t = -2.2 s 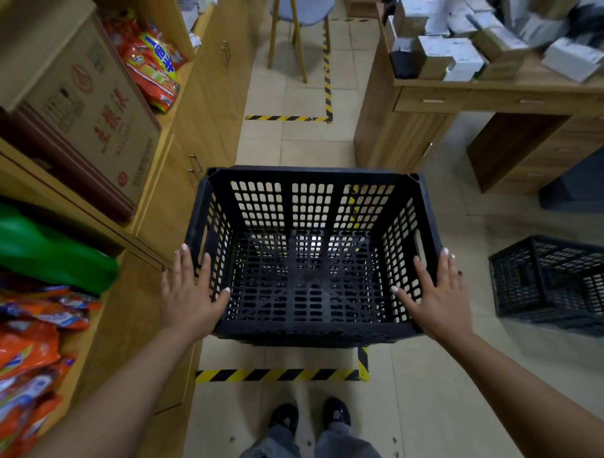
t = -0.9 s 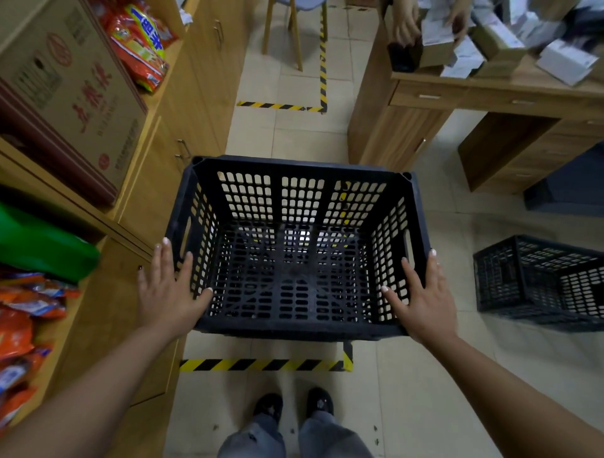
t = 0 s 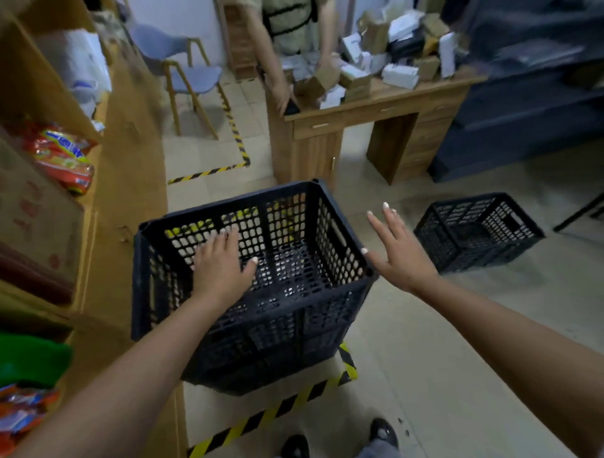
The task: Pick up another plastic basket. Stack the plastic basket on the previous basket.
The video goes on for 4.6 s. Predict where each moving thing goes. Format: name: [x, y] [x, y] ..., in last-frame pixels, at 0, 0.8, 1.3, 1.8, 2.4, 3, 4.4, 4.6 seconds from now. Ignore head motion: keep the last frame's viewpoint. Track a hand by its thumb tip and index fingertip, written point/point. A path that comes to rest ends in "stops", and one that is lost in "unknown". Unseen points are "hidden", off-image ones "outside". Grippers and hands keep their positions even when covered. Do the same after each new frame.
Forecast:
black plastic basket: [477, 231] [477, 231] [477, 231] [477, 231] [477, 231] [472, 233] [523, 182] [530, 175]
left hand: [256, 254]/[231, 224] [585, 212]/[566, 180] [588, 168]/[573, 149] [583, 144]/[566, 132] [520, 186]/[504, 178] [463, 231]/[449, 222] [521, 165]/[500, 165] [543, 163]/[524, 152]
right hand: [363, 248]/[370, 211] outside outside outside [572, 186]/[565, 179] [518, 222]/[517, 214] [590, 140]/[584, 138] [588, 127]/[577, 123]

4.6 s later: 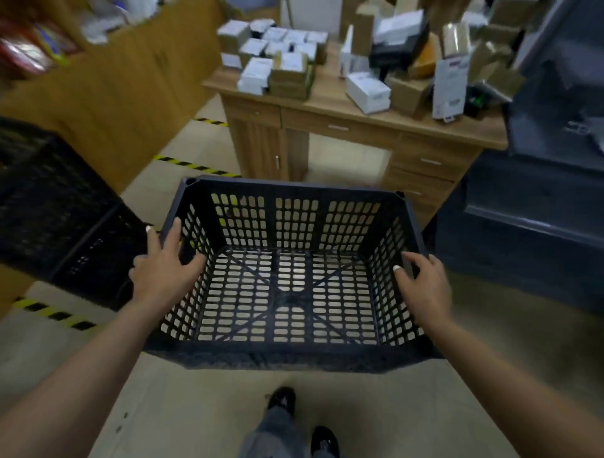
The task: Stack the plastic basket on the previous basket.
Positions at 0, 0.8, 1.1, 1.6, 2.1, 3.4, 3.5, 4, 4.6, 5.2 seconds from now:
black plastic basket: [293, 279] [17, 384] outside outside outside outside outside outside outside outside
left hand: [202, 252]/[175, 219] outside outside outside outside outside outside outside outside outside
right hand: [398, 266]/[404, 252] [64, 290]/[86, 254] outside outside outside outside outside outside outside outside

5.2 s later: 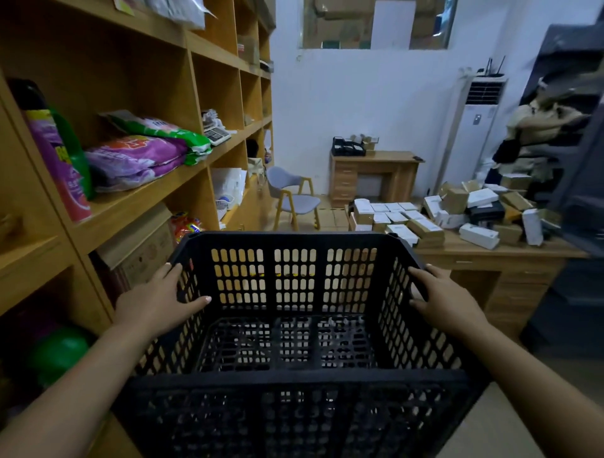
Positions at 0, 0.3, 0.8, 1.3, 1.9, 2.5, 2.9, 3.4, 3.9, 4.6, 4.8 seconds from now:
black plastic basket: [294, 340] [305, 344] [300, 334] [289, 308] [285, 309] [287, 316] [285, 320] [287, 320] [284, 324] [283, 325] [281, 327]
left hand: [215, 293]/[179, 258] [217, 289]/[186, 263] [209, 275]/[192, 259] [199, 245]/[193, 240] [202, 249]/[193, 246] [207, 257]/[190, 241] [204, 258]/[187, 242] [205, 264]/[188, 247] [208, 278]/[192, 252] [204, 277]/[188, 255] [199, 296]/[182, 267]
right hand: [410, 299]/[409, 263] [414, 307]/[414, 265] [414, 299]/[406, 272] [395, 277]/[392, 258] [388, 272]/[387, 267] [387, 273]/[390, 265] [379, 277]/[390, 269] [374, 279]/[389, 271] [369, 288]/[385, 270] [379, 280]/[394, 262] [377, 306]/[393, 278]

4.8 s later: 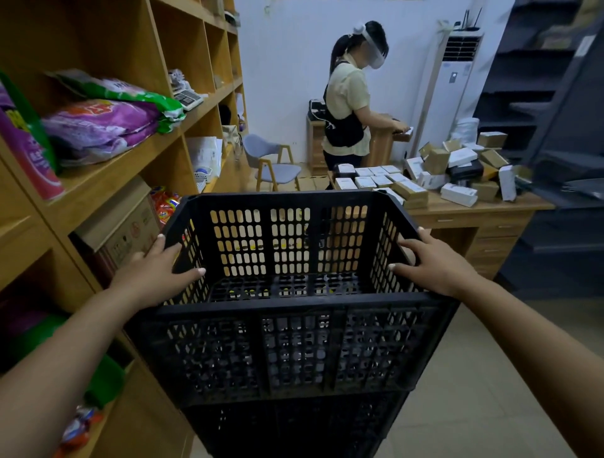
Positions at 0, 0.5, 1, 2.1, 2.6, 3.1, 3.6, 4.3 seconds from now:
black plastic basket: [293, 293] [293, 286] [294, 290] [293, 290] [295, 286] [292, 284] stops
left hand: [205, 268]/[180, 241] [209, 265]/[184, 241] [207, 261]/[183, 242] [207, 269]/[180, 250] [208, 260]/[183, 247] [218, 274]/[216, 258] [223, 261]/[216, 259] [223, 278]/[216, 263]
right hand: [387, 264]/[398, 237] [387, 260]/[399, 241] [384, 261]/[400, 242] [384, 265]/[401, 244] [381, 261]/[399, 243] [374, 271]/[371, 249] [367, 262]/[370, 247] [364, 272]/[365, 253]

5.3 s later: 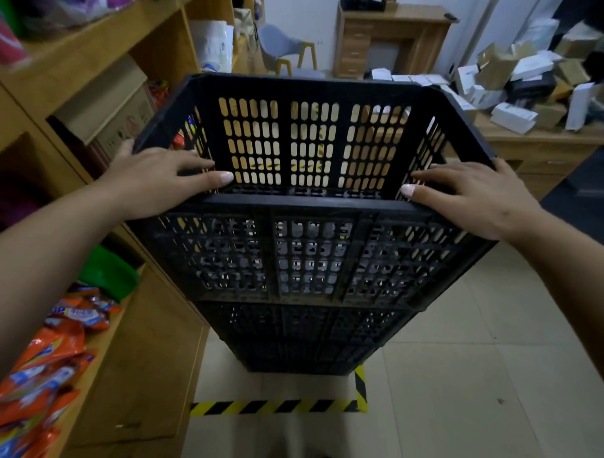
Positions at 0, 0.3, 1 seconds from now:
black plastic basket: [311, 194] [313, 195] [322, 206]
left hand: [223, 173]/[214, 162] [225, 172]/[215, 162] [234, 155]/[218, 170]
right hand: [409, 185]/[411, 172] [411, 184]/[411, 171] [434, 174]/[434, 175]

